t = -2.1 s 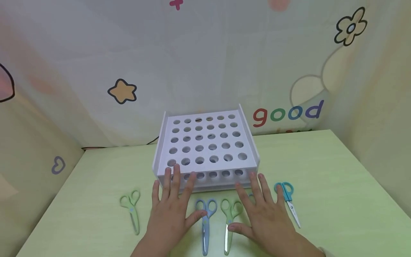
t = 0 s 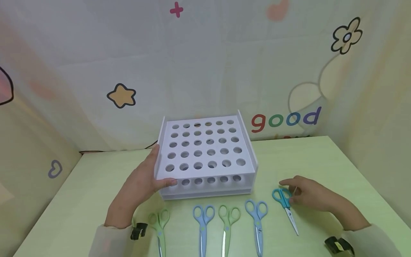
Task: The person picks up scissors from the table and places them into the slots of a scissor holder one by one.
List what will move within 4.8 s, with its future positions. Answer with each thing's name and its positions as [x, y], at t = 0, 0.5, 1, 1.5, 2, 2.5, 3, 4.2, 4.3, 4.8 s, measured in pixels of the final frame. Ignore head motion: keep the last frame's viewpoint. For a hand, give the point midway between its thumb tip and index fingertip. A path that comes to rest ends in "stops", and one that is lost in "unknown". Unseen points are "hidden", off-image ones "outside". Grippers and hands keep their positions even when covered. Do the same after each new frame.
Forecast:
small teal-handled scissors: [286, 207] [286, 207] [282, 210] [281, 211] [282, 212] [294, 206] [293, 194] [259, 143] [252, 145] [248, 150]
right hand: [281, 188] [280, 192] [278, 195] [280, 197] [286, 194] [286, 184] [288, 175] [266, 130] [258, 132] [251, 139]

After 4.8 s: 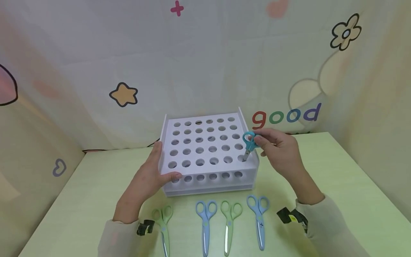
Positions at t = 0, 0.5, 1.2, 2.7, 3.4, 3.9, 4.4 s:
small teal-handled scissors: [249, 146] [245, 150] [242, 157] stops
right hand: [252, 135] [246, 141] [242, 149] [264, 155] [262, 185] [260, 196] [259, 200]

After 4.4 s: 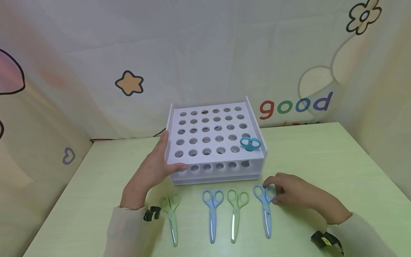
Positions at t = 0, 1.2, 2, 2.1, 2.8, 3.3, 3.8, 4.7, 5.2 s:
light blue scissors: [266, 208] [269, 189] [273, 179] [276, 176] [288, 157] [281, 143] [257, 132] [232, 136] [231, 137]
right hand: [265, 191] [273, 177] [278, 161] [279, 159] [293, 141] [288, 130] [265, 119] [241, 125] [240, 126]

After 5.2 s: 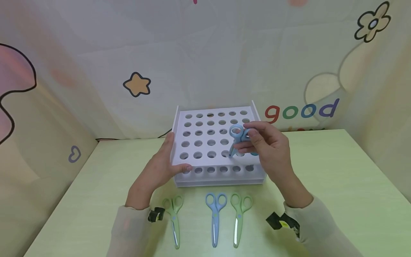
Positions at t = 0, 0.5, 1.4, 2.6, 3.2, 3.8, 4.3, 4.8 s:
light blue scissors: [237, 141] [232, 141] [226, 149] stops
right hand: [245, 130] [240, 133] [229, 144] [229, 145] [228, 146] [242, 138] [245, 174] [247, 189]

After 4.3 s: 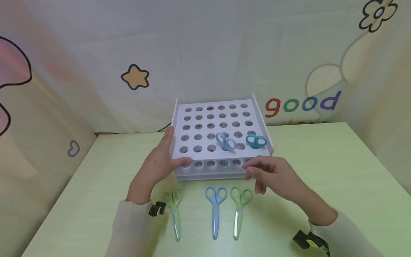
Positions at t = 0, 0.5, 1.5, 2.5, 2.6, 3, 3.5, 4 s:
right hand: [245, 168] [247, 183] [245, 190] [247, 197] [248, 198] [250, 199] [251, 197] [247, 192]

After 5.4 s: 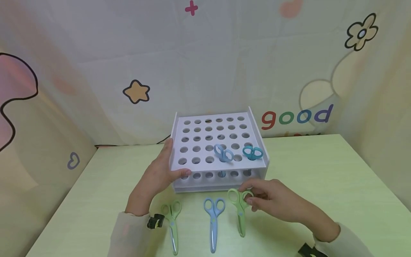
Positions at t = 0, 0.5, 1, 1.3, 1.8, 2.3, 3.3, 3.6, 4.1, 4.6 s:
light green scissors: [241, 209] [241, 210] [246, 208] [246, 207] [245, 200] [240, 189] [212, 149] [208, 146] [204, 146] [200, 150]
right hand: [243, 193] [242, 194] [243, 193] [244, 192] [244, 186] [241, 174] [223, 139] [219, 138] [212, 141] [208, 144]

